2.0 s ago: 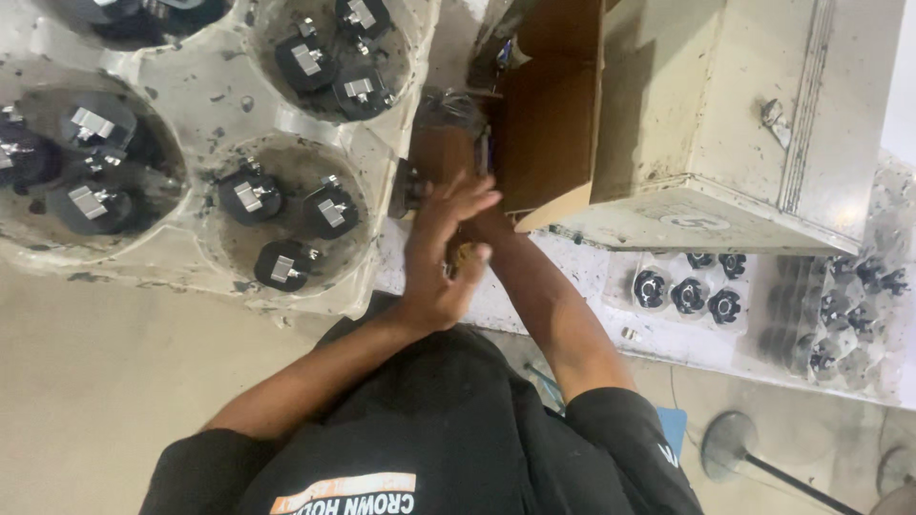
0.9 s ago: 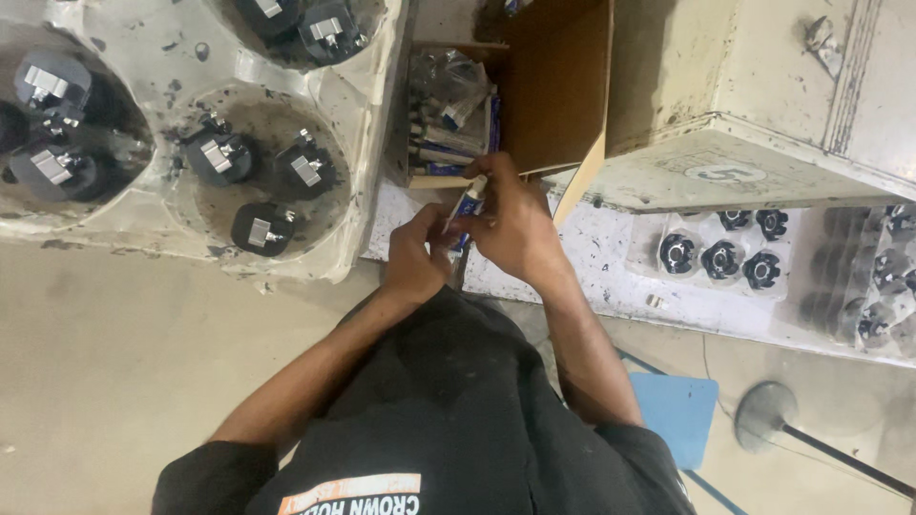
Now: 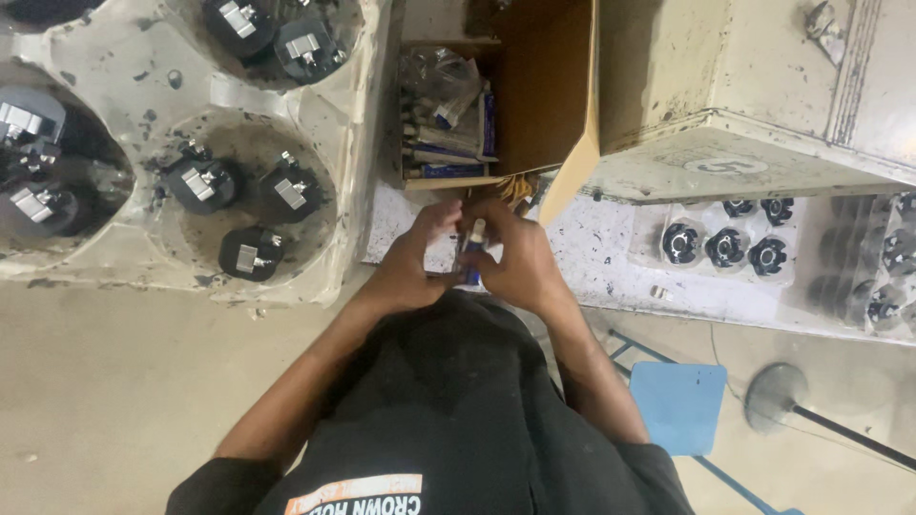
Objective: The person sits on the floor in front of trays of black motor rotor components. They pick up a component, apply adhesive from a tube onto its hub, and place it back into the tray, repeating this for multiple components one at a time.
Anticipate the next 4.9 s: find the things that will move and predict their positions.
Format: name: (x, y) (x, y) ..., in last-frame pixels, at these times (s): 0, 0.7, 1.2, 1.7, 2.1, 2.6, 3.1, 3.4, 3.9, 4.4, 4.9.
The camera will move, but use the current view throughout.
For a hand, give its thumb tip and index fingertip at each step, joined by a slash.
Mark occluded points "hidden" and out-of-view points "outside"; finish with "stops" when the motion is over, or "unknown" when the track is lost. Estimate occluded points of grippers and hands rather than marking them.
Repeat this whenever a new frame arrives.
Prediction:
blue and white adhesive tube: (472, 255) (526, 238) (524, 245) (523, 252) stops
cardboard box with lid: (495, 106) (459, 93) (462, 140) stops
clear plastic bag: (439, 83) (436, 163) (434, 217) (430, 258) (450, 247) (456, 241) (468, 271) (462, 264) (449, 265) (452, 263) (448, 202)
small white tube cap: (478, 227) hidden hidden hidden hidden (524, 234) stops
left hand: (466, 278)/(457, 205) (457, 74)/(471, 40) (420, 218)/(424, 197) (425, 258)/(435, 234) (428, 252)/(421, 217) (454, 261)/(431, 220) (441, 258)/(442, 225) (439, 251)/(440, 231) (431, 270)/(431, 230) (435, 260)/(427, 230) (431, 188)/(423, 163)
right hand: (465, 254)/(472, 215) (475, 267)/(488, 234) (458, 227)/(459, 209) (452, 262)/(456, 232) (464, 256)/(465, 242) (469, 264)/(466, 253) (478, 275)/(472, 259) (473, 278)/(477, 270) (463, 279)/(468, 272) (461, 279)/(470, 272) (498, 248)/(506, 241)

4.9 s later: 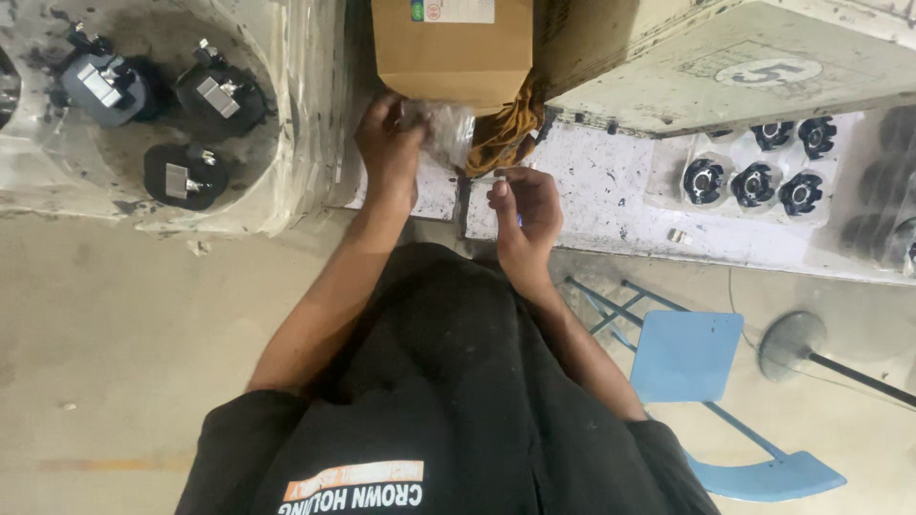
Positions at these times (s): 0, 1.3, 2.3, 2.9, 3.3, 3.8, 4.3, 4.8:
translucent pointed nozzle: (499, 175) (539, 242) (553, 230) (561, 240) stops
small razor blade: (678, 236) (678, 236) (675, 240) (597, 246) (586, 246) stops
left hand: (425, 121)/(415, 93) (521, 240)/(552, 238) (549, 238)/(556, 223) (552, 242)/(558, 237) (552, 250)/(560, 244) (549, 251)/(558, 246) (545, 258)/(559, 244) (549, 251)/(560, 243)
right hand: (499, 185)/(508, 177) (526, 246)/(537, 227) (662, 246)/(679, 236) (585, 257)/(594, 250) (578, 251)/(583, 249) stops

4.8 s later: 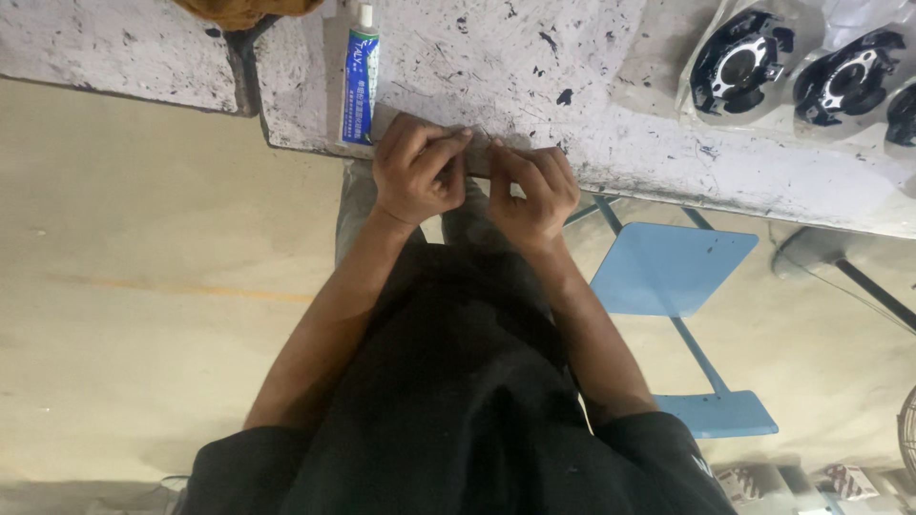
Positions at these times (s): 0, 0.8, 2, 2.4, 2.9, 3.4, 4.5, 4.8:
blue and white adhesive tube: (359, 89) (359, 89) (359, 89) (359, 89) (359, 89) (359, 89) (266, 291) (233, 337)
translucent pointed nozzle: (475, 137) (474, 121) (384, 308) (264, 360) (148, 401) (105, 287) hidden hidden
small razor blade: (482, 154) (479, 144) (472, 57) (486, 57) stops
small white tube cap: (365, 16) (365, 16) (365, 16) (365, 16) (365, 16) (365, 16) (272, 206) (304, 213)
left hand: (454, 142)/(466, 134) (457, 140)/(462, 131) (369, 278)/(367, 310) (272, 334)/(240, 370) (111, 363)/(65, 427) (147, 282)/(63, 285) (213, 231)/(197, 233) (191, 310)/(172, 314)
right hand: (502, 146)/(498, 153) (500, 138)/(492, 133) (435, 29)/outside (318, 45)/(349, 7) (186, 396)/(176, 404) (346, 29)/(406, 7) (242, 244)/(265, 251) (219, 293)/(253, 315)

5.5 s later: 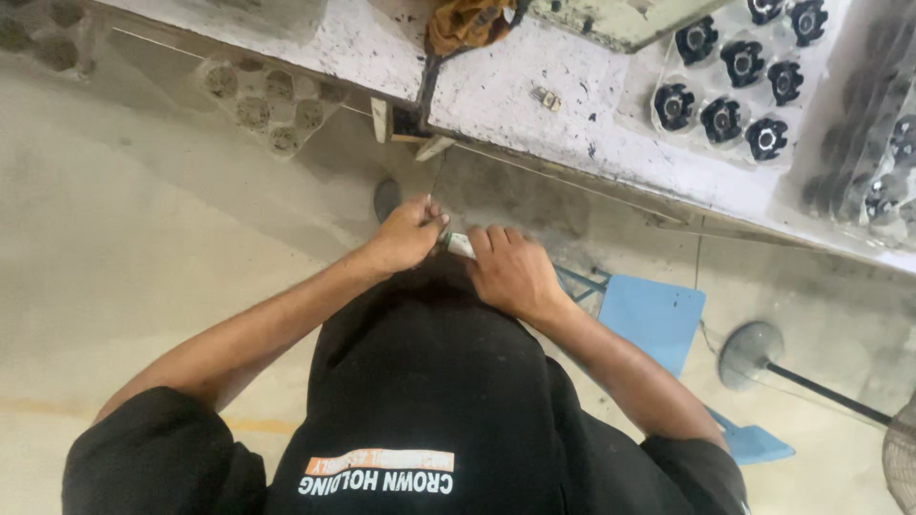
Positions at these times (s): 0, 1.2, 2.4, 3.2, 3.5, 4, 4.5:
blue and white adhesive tube: (462, 246) (415, 258) (443, 257) (441, 307) (434, 324) (532, 339) (681, 364)
translucent pointed nozzle: hidden hidden (393, 175) (424, 249) (446, 258) (552, 267) (682, 299)
small white tube cap: (437, 229) (382, 242) hidden hidden hidden hidden hidden
left hand: (448, 219)/(439, 222) (382, 218)/(372, 214) (400, 179)/(400, 174) (425, 263)/(435, 245) (446, 261)/(475, 246) (557, 293)/(569, 260) (689, 317)/(696, 294)
right hand: (463, 263)/(473, 241) (426, 269)/(416, 243) (430, 254)/(452, 233) (418, 289)/(455, 267) (434, 295)/(429, 269) (545, 306)/(524, 280) (687, 350)/(656, 319)

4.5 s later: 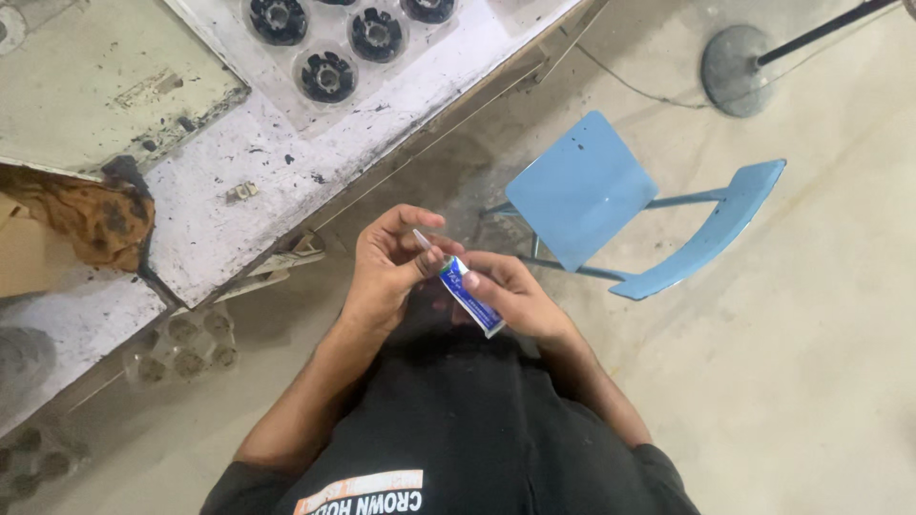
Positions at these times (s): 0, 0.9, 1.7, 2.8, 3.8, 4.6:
blue and white adhesive tube: (471, 298) (388, 91) (341, 70) outside outside outside
translucent pointed nozzle: (425, 243) (323, 67) (277, 60) outside outside outside
black motor rotor component: hidden outside outside outside outside (281, 35)
left hand: (443, 252)/(436, 223) (345, 70)/(313, 39) (292, 57)/(255, 44) outside outside (276, 45)/(267, 21)
right hand: (465, 280)/(444, 267) (399, 64)/(387, 84) (344, 49)/(339, 56) outside outside outside

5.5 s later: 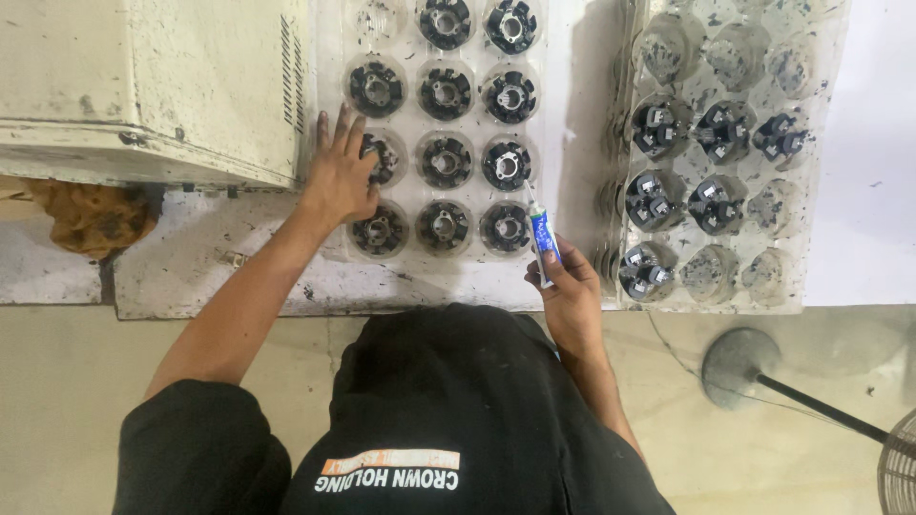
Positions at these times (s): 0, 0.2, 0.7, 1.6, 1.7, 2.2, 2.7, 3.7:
blue and white adhesive tube: (544, 246) (554, 247) (608, 286) (606, 337) (599, 338) (593, 339) (589, 339) (608, 341)
translucent pointed nozzle: (531, 195) (542, 197) (565, 267) (540, 301) (532, 301) (530, 298) (524, 300) (538, 293)
black motor rotor component: (376, 159) (380, 172) (423, 206) (430, 293) (432, 294) (437, 283) (443, 280) (439, 267)
left hand: (375, 187)/(365, 161) (382, 190)/(374, 178) (380, 226)/(430, 118) (372, 290)/(449, 239) (367, 287)/(445, 240) (366, 274)/(444, 234) (376, 276)/(446, 235) (419, 292)/(457, 215)
right hand: (552, 256)/(547, 240) (561, 256)/(556, 241) (606, 305)/(637, 281) (615, 341)/(646, 363) (608, 344)/(641, 366) (599, 349)/(635, 370) (600, 350)/(633, 374) (615, 350)/(658, 369)

